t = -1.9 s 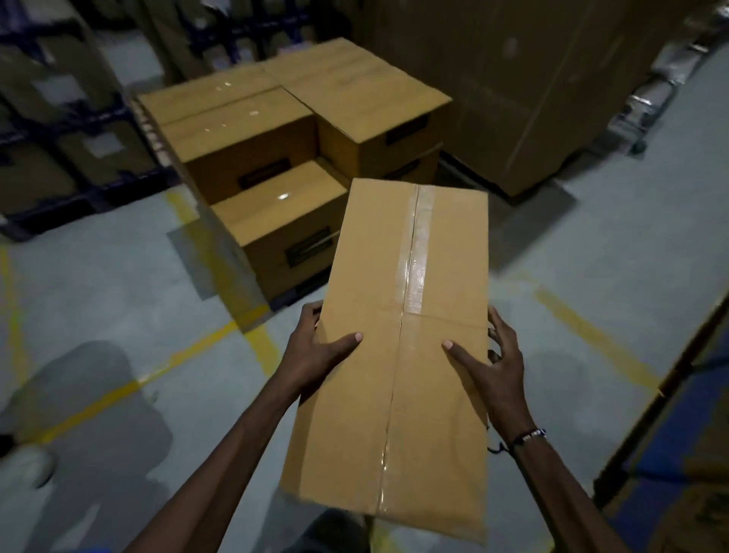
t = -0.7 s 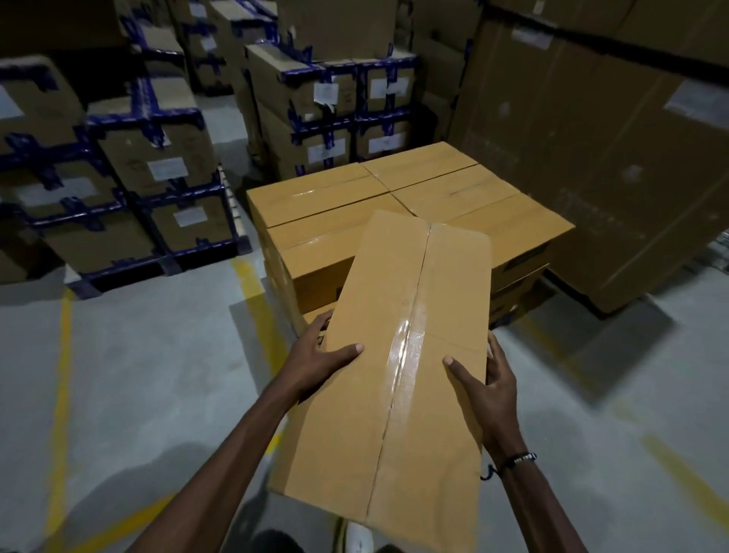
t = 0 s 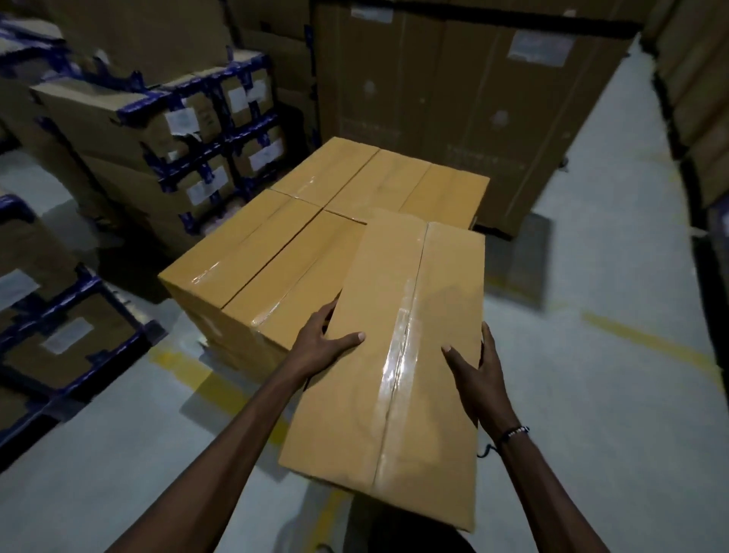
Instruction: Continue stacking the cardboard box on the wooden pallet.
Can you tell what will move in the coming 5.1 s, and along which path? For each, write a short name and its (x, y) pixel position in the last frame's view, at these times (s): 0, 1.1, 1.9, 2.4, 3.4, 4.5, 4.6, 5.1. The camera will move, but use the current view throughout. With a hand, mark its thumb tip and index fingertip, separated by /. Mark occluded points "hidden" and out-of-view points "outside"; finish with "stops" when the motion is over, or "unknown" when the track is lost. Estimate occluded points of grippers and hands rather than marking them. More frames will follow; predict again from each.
long taped cardboard box: (401, 350) (387, 316) (385, 314) (388, 316) (383, 306) stops
left hand: (361, 333)/(339, 299) (350, 288)/(347, 273) (348, 294)/(345, 281) (347, 301)/(345, 284) (299, 361)/(317, 329) (294, 354)/(315, 329) stops
right hand: (444, 345)/(477, 317) (405, 300)/(440, 293) (398, 302)/(425, 292) (401, 313)/(427, 304) (380, 373)/(398, 367) (380, 377)/(397, 371) (381, 376)/(397, 369) (381, 372)/(396, 364)

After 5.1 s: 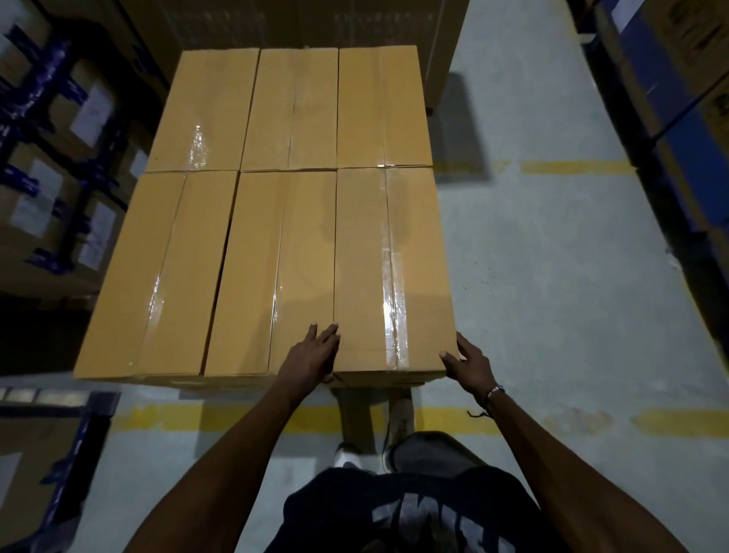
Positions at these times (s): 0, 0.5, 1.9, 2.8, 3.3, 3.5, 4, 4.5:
long taped cardboard box: (391, 265) (390, 262) (370, 256) stops
left hand: (328, 379)/(336, 334) (328, 378)/(335, 338) (388, 363)/(374, 345) (495, 431)/(478, 422) (535, 472)/(511, 464) (528, 457)/(504, 450) (471, 411)/(453, 407) (436, 390)/(416, 391)
right hand: (440, 351)/(446, 331) (441, 350)/(446, 330) (526, 361)/(522, 363) (595, 374)/(580, 370) (608, 390)/(589, 379) (583, 382)/(567, 372) (498, 370)/(491, 365) (438, 372)/(431, 365)

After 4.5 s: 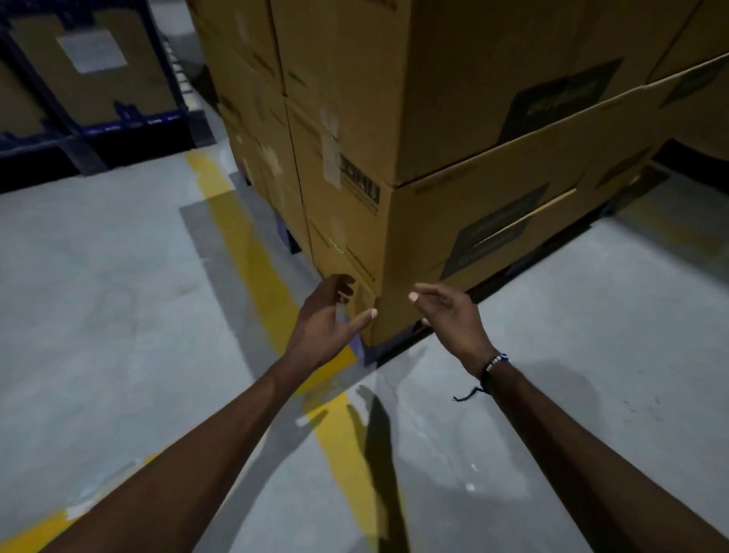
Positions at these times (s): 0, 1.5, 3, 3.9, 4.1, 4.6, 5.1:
left hand: (376, 309)/(354, 282) (391, 297)/(367, 279) (386, 298)/(363, 289) (385, 201)/(363, 145) (385, 201)/(364, 145) (363, 147)/(313, 70) outside
right hand: (412, 296)/(415, 288) (400, 287)/(399, 287) (395, 289)/(402, 290) (413, 208)/(453, 138) (407, 213)/(445, 142) (510, 120)/(574, 46) outside

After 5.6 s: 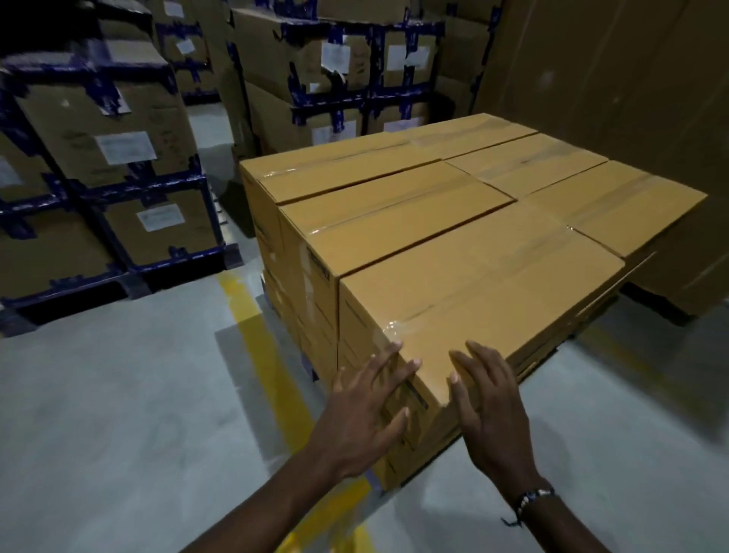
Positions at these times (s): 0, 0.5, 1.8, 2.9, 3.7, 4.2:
left hand: (410, 406)/(419, 358) (404, 395)/(420, 340) (348, 241)/(386, 216) (310, 206)/(332, 182) (307, 219)/(332, 195) (310, 223)/(339, 198)
right hand: (458, 377)/(453, 355) (451, 369)/(449, 344) (430, 256)/(507, 301) (399, 276)/(481, 304) (399, 289)/(481, 309) (424, 298)/(491, 333)

